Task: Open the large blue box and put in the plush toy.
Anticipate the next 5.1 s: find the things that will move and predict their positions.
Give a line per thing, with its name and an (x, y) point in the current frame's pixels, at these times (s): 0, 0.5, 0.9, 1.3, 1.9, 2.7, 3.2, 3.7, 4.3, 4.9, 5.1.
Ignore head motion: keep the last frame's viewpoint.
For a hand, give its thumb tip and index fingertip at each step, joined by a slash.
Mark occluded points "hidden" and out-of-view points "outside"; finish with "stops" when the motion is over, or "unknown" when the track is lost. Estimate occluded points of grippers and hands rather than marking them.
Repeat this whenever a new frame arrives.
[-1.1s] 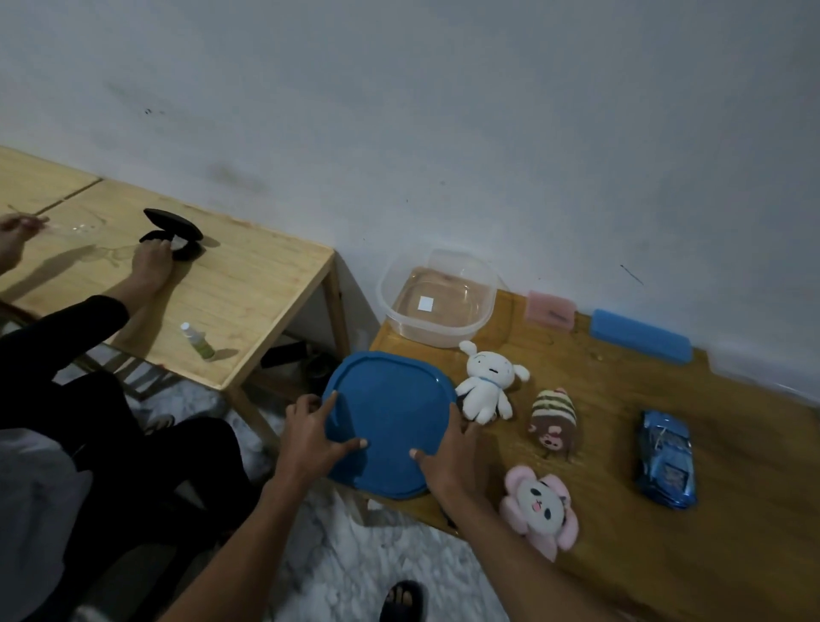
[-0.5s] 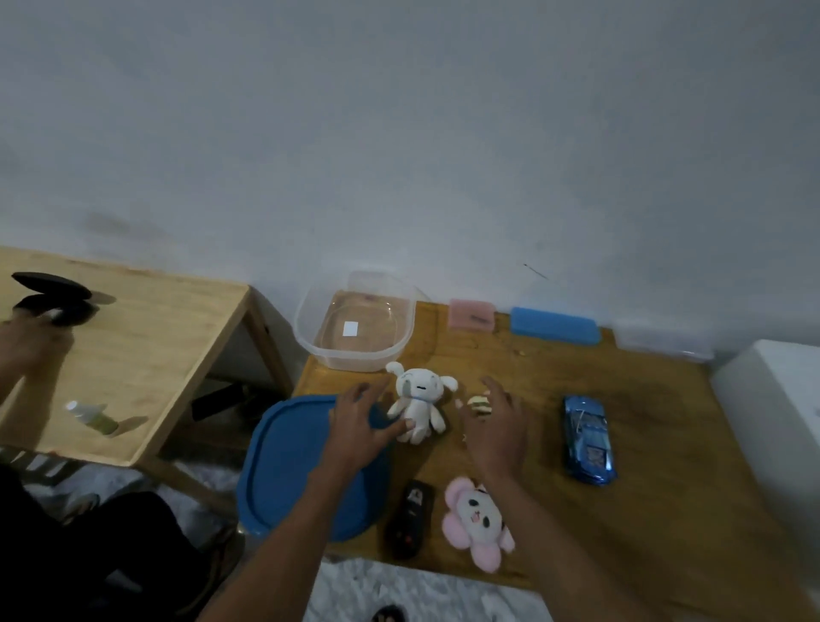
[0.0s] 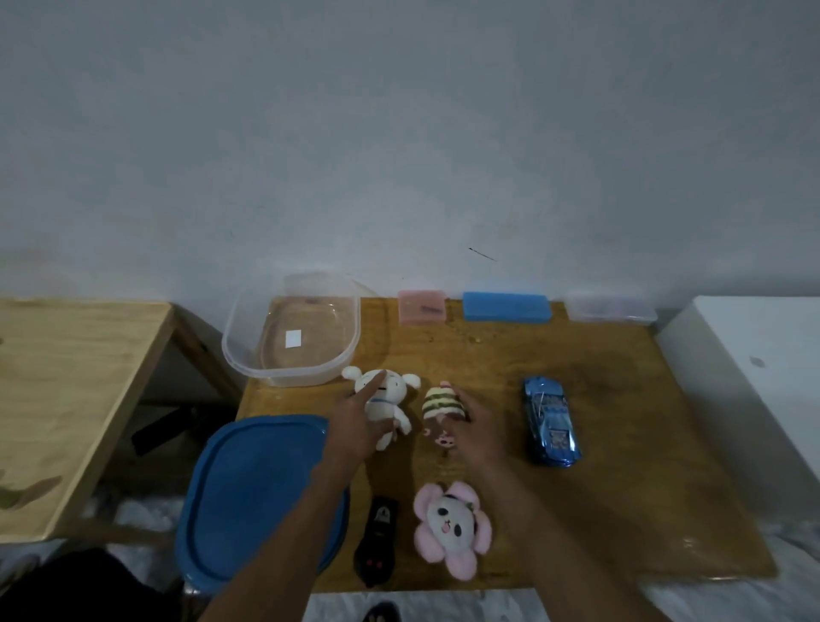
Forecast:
white dog plush toy: (382, 403) (327, 290) (287, 305) (292, 316) (284, 315) stops
brown striped plush toy: (443, 414) (384, 293) (321, 299) (325, 310) stops
pink flower plush toy: (451, 526) (451, 526) (451, 526) (451, 526) (451, 526) (443, 509) (395, 378) (311, 302) (314, 328) (314, 339) (314, 339)
small black toy: (377, 540) (377, 540) (377, 540) (377, 540) (377, 540) (385, 527) (349, 392) (267, 310) (284, 347) (276, 350) (276, 350)
left hand: (399, 423)/(383, 374) (341, 307)/(316, 261) (285, 316)/(277, 284) (296, 321)/(285, 291) (349, 381)/(339, 358) (403, 553)/(391, 499) (365, 400)/(345, 362) (283, 317)/(262, 282) (299, 342)/(286, 320) (241, 404)/(216, 399) (231, 508)/(185, 500)
right hand: (438, 418)/(446, 382) (382, 291)/(397, 260) (316, 297)/(324, 275) (314, 305)/(335, 288) (408, 351)/(420, 337) (442, 531)/(454, 478) (384, 385)/(412, 344) (295, 304)/(323, 272) (303, 328)/(322, 302) (309, 381)/(319, 363) (301, 465)/(325, 417)

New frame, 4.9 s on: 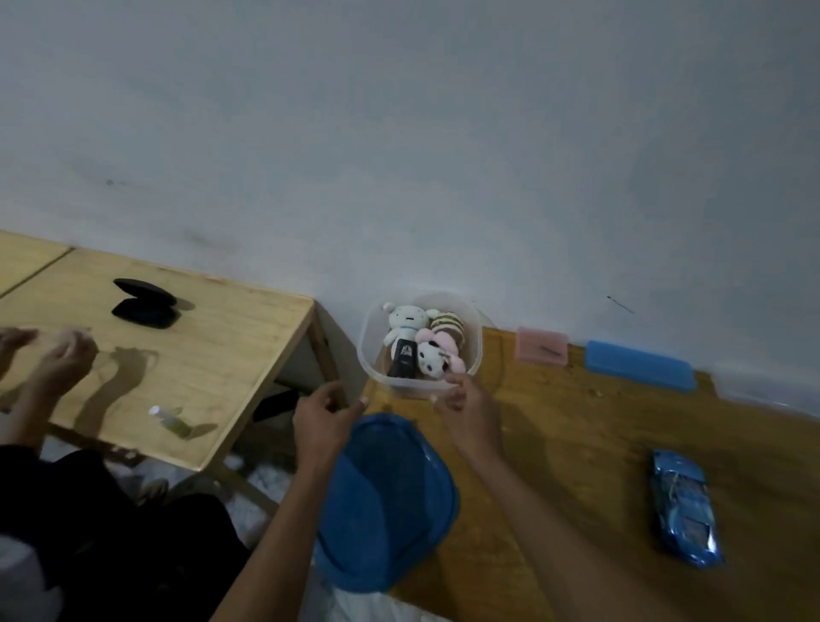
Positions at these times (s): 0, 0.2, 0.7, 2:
blue plastic box lid: (382, 500) (376, 498) (389, 463) (423, 343)
left hand: (369, 403)/(347, 392) (344, 495)/(305, 475) (369, 478)/(300, 424) (407, 339)/(369, 300)
right hand: (431, 397)/(442, 382) (409, 474)/(434, 434) (413, 468)/(434, 398) (437, 345)/(479, 317)

